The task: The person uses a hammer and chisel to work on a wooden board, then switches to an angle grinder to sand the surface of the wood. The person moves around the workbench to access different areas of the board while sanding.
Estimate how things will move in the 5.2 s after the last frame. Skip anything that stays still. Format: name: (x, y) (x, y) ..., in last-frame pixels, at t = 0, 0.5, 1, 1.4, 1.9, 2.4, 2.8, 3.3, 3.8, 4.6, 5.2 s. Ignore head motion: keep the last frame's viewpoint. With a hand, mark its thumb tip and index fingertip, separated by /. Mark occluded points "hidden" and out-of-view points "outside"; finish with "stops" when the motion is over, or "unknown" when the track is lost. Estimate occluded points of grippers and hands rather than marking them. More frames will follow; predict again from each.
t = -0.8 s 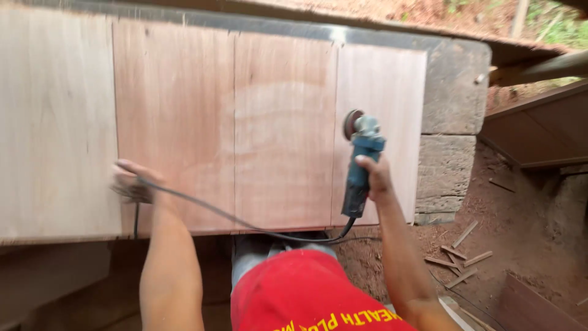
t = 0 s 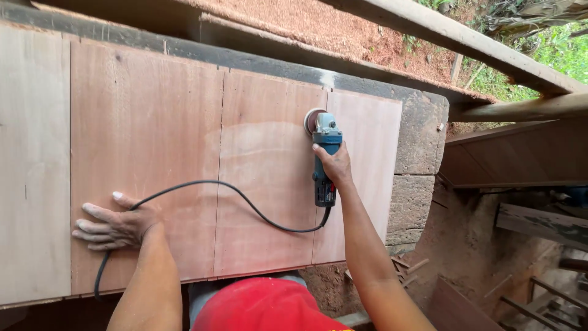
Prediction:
blue corded angle grinder: (325, 154) (277, 146) (238, 129) (285, 122) (318, 130) (342, 133) (358, 142) (349, 156) (306, 151) (301, 140) (370, 156)
right hand: (315, 148)/(330, 142) (263, 144)/(281, 129) (222, 130)/(246, 108) (271, 117)/(287, 108) (304, 123)/(319, 116) (332, 124)/(343, 121) (352, 130)/(361, 129) (342, 145)/(350, 144) (293, 146)/(310, 136) (288, 136)/(305, 124) (362, 145)/(369, 142)

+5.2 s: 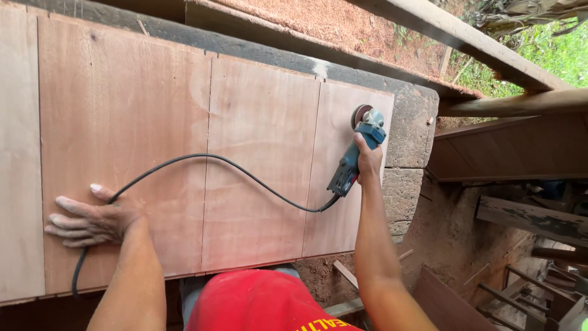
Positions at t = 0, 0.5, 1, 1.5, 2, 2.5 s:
blue corded angle grinder: (360, 148) (350, 182) (372, 149) (361, 112) (354, 129) (350, 169)
left hand: (91, 189)/(59, 203) (91, 189)/(58, 202) (201, 238)/(185, 224) (242, 258)/(222, 243) stops
right hand: (353, 136)/(360, 134) (344, 177)/(352, 170) (363, 149)/(373, 132) (352, 112)/(360, 94) (347, 138)/(352, 110) (351, 183)/(349, 155)

